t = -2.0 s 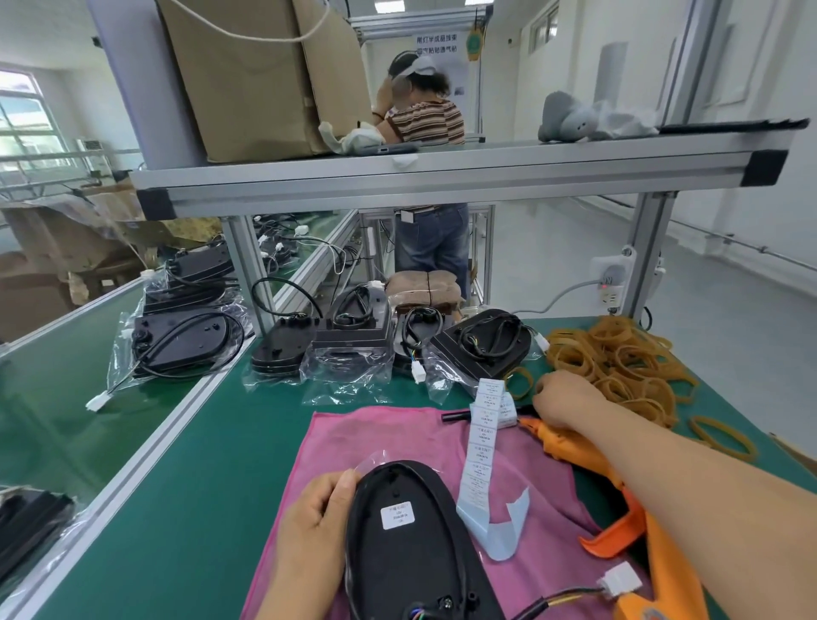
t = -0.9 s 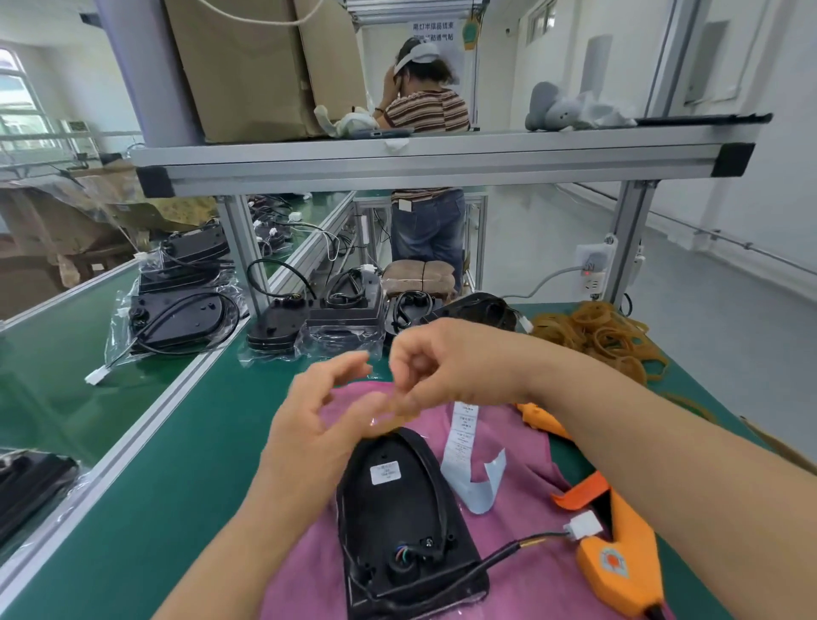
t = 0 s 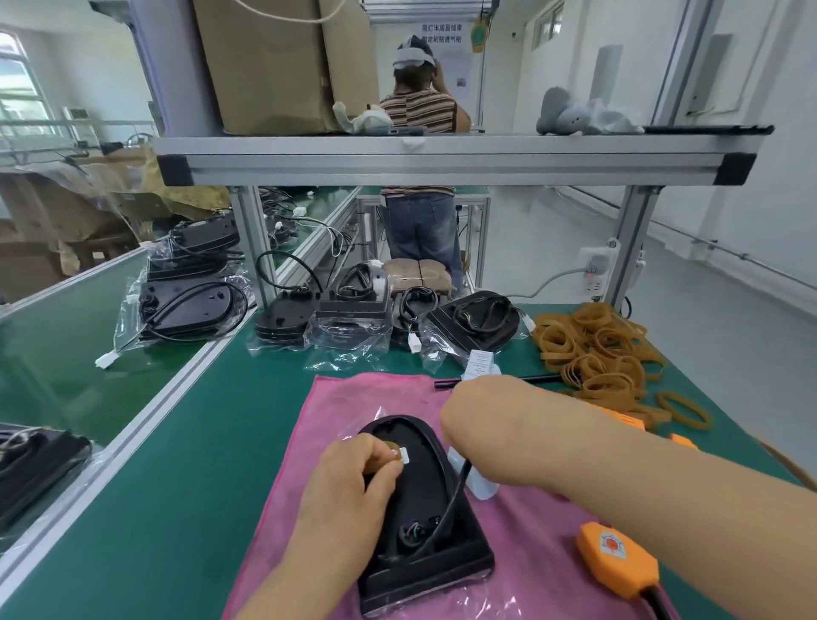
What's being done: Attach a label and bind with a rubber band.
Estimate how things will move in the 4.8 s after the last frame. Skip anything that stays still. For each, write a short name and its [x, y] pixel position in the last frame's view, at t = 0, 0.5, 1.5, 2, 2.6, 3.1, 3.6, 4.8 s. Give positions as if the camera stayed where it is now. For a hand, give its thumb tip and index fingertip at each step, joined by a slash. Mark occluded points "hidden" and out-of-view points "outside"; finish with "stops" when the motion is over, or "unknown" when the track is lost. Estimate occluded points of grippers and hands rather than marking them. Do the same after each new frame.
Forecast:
black and red tail light in clear plastic: [415, 509] [418, 508] [420, 508] [424, 507] [414, 499] [404, 496] stops
tan rubber band: [391, 449] [391, 448] [429, 447] [451, 446] [472, 483] [469, 496] [448, 507] [311, 418]
left hand: [396, 462]/[393, 472] [396, 470]/[396, 475] [431, 458]/[436, 472] [439, 454]/[446, 463] [468, 488]/[479, 483] [479, 520]/[477, 536] [417, 491]/[449, 474] [318, 413]/[323, 427]
right hand: [493, 448]/[488, 446] [442, 445]/[439, 449] [437, 448]/[435, 438] [430, 466]/[436, 446] [431, 459]/[425, 447] [425, 451]/[446, 449] [389, 438]/[401, 427] [382, 433]/[424, 418]

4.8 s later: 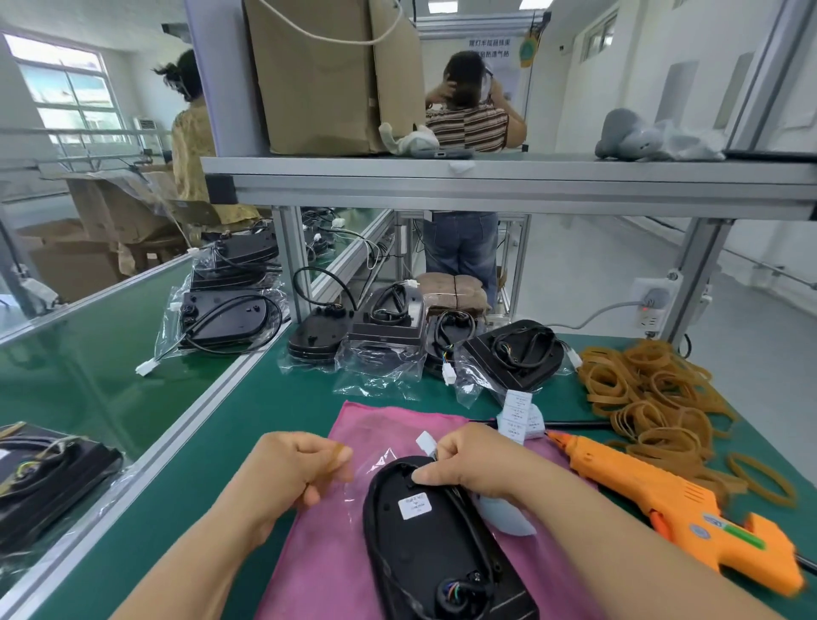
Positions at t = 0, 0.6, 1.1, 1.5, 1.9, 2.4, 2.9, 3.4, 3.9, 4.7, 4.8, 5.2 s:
black and red tail light in clear plastic: [437, 550] [440, 542] [448, 534] [452, 513] [457, 517] [461, 524] [461, 530] [460, 528] [457, 523] [461, 516] [464, 515] [467, 511]
tan rubber band: [337, 455] [354, 468] [389, 448] [396, 435] [396, 465] [459, 442] [448, 445] [457, 440] [461, 446] [525, 423] [526, 440] [513, 458]
left hand: [345, 450]/[348, 465] [387, 466]/[371, 487] [408, 485]/[413, 457] [416, 485]/[402, 448] [443, 492]/[438, 401] [488, 514]/[492, 366] [504, 477]/[475, 365] [503, 461]/[495, 400] [499, 449]/[471, 452] [499, 446]/[498, 407] [499, 449]/[497, 407] [489, 442]/[494, 409]
right hand: [411, 478]/[457, 467] [419, 468]/[458, 459] [439, 469]/[457, 393] [463, 477]/[443, 429] [470, 485]/[449, 430] [464, 485]/[429, 437] [447, 502]/[441, 411] [453, 510]/[460, 398] [432, 399]/[436, 361] [538, 382]/[534, 350] [539, 399]/[539, 370] [520, 446]/[519, 433]

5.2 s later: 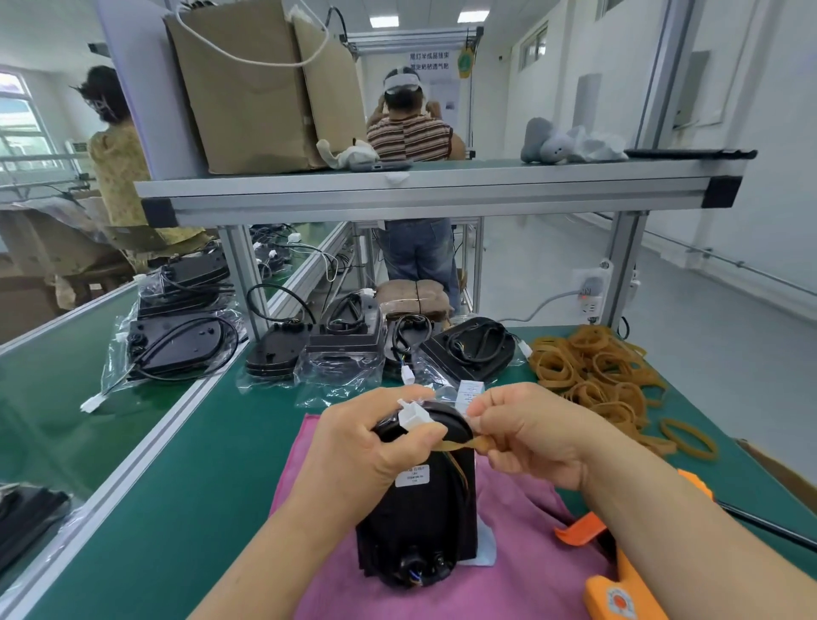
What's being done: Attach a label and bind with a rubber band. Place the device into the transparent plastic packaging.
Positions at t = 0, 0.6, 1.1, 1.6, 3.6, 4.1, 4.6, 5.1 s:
black and red tail light in clear plastic: [417, 499] [413, 490] [410, 488] [411, 488] [332, 437] [401, 504] [406, 534] [405, 527]
tan rubber band: [460, 445] [422, 431] [393, 435] [395, 439] [382, 512] [401, 550] [407, 586] hidden
left hand: [433, 431]/[438, 401] [414, 398]/[442, 382] [343, 389]/[381, 369] [280, 388]/[336, 392] [325, 499]/[348, 525] [311, 421]/[349, 472] [362, 467]/[342, 504] [358, 451]/[359, 469]
right hand: [469, 434]/[466, 422] [396, 458]/[410, 343] [403, 457]/[397, 387] [405, 459]/[395, 399] [358, 429]/[343, 363] [411, 449]/[411, 434] [421, 493]/[426, 472] [497, 371]/[518, 391]

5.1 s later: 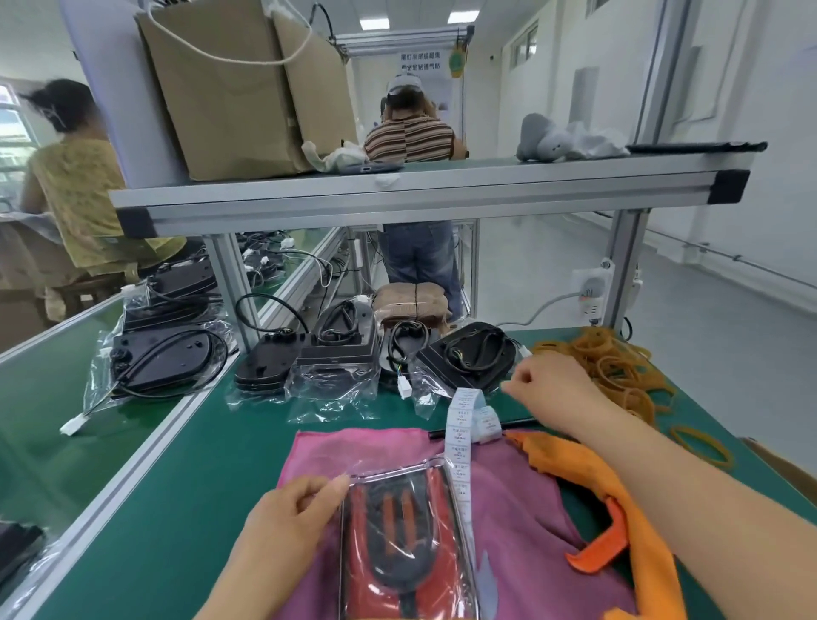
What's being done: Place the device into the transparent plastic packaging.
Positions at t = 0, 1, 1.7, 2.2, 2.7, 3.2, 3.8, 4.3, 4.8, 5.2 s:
black and red tail light in clear plastic: [405, 556] [426, 549] [426, 549] [429, 559] [405, 567] [367, 531] [389, 560] [379, 562] [383, 582] [394, 592]
tan rubber band: hidden hidden [436, 614] [435, 613] outside outside outside outside hidden hidden
tan rubber band: hidden [484, 363] [354, 433] [339, 487] [317, 454] [295, 445] [342, 474] [379, 464] [409, 525] [409, 546]
left hand: [352, 475]/[353, 495] [363, 392]/[385, 385] [346, 425]/[383, 405] [360, 454]/[368, 490] [347, 451]/[360, 459] [341, 462]/[350, 389] [355, 507]/[389, 449] [343, 509]/[387, 425] [343, 521]/[390, 459] [351, 543]/[389, 482]
right hand: [498, 382]/[521, 402] [483, 346]/[481, 333] [436, 432]/[434, 435] [433, 475]/[449, 481] [415, 468]/[432, 468] [395, 462]/[404, 444] [364, 416]/[324, 423] [433, 421]/[430, 442] [524, 465]/[512, 506] [516, 478]/[487, 508]

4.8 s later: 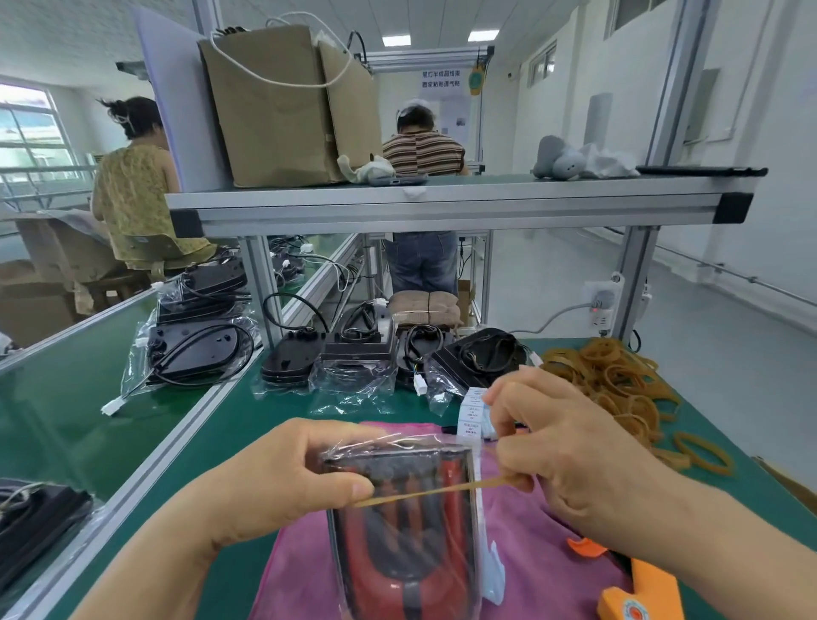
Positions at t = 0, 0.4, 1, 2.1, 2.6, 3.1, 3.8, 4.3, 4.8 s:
black and red tail light in clear plastic: [408, 537] [419, 543] [421, 548] [377, 413] [402, 428] [377, 464] [403, 497] stops
tan rubber band: hidden hidden hidden [369, 483] [371, 364] [357, 390] [402, 429] stops
tan rubber band: [431, 491] [430, 511] [426, 515] [392, 385] [406, 418] [378, 467] [408, 503] stops
orange hot glue gun: [638, 562] [638, 562] [638, 562] [638, 562] [638, 562] [638, 562] [638, 562] [661, 500] [609, 408]
left hand: [373, 486]/[416, 434] [381, 502]/[416, 452] [366, 530]/[383, 466] [344, 394]/[336, 347] [336, 492]/[378, 450] [352, 448]/[357, 455] [373, 473]/[373, 502] [371, 479]/[380, 504] [371, 476]/[382, 503]
right hand: [534, 443]/[522, 478] [525, 461]/[499, 485] [514, 476]/[474, 503] [461, 366]/[461, 349] [424, 406]/[397, 424] [390, 454]/[382, 445] [613, 514]/[676, 548] [627, 529]/[667, 547] [587, 487]/[535, 421]

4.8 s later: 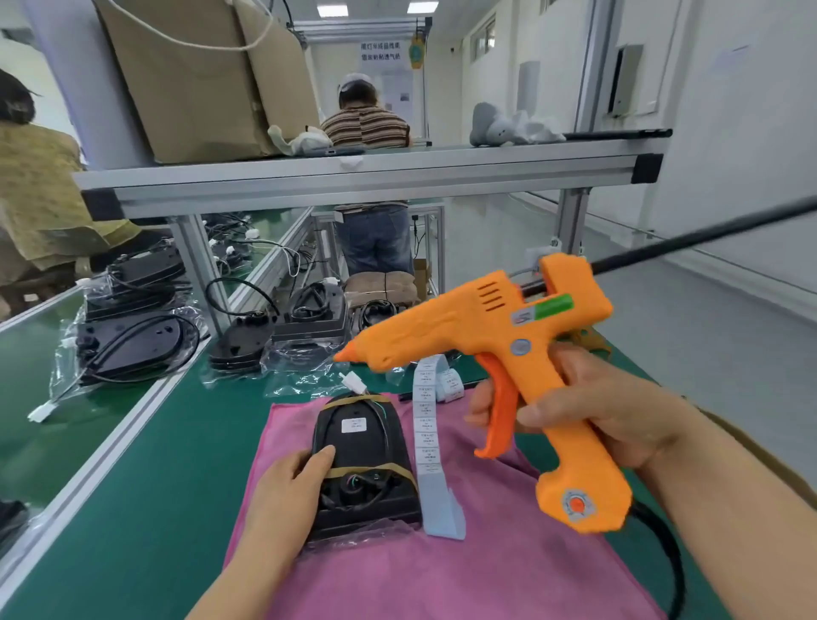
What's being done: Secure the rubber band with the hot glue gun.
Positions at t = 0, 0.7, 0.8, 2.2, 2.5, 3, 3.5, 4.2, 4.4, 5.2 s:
tan rubber band: [368, 469] [367, 468] [369, 468] [346, 471] [370, 468] [368, 468] [369, 468] [354, 471] [358, 470] [366, 470]
orange hot glue gun: [508, 326] [438, 353] [437, 357] [429, 355] [421, 352] [428, 347] [422, 345] [442, 357] [456, 350] [549, 419]
left hand: [328, 446]/[341, 471] [323, 441]/[323, 486] [322, 442]/[322, 485] [321, 443]/[328, 483] stops
right hand: [520, 422]/[474, 371] [452, 395]/[440, 394] [452, 400]/[443, 400] [445, 397]/[438, 386] [438, 396]/[432, 383] [442, 387]/[440, 378] [440, 387]/[432, 377] [463, 399]/[454, 389] [481, 398]/[459, 389] [534, 424]/[526, 426]

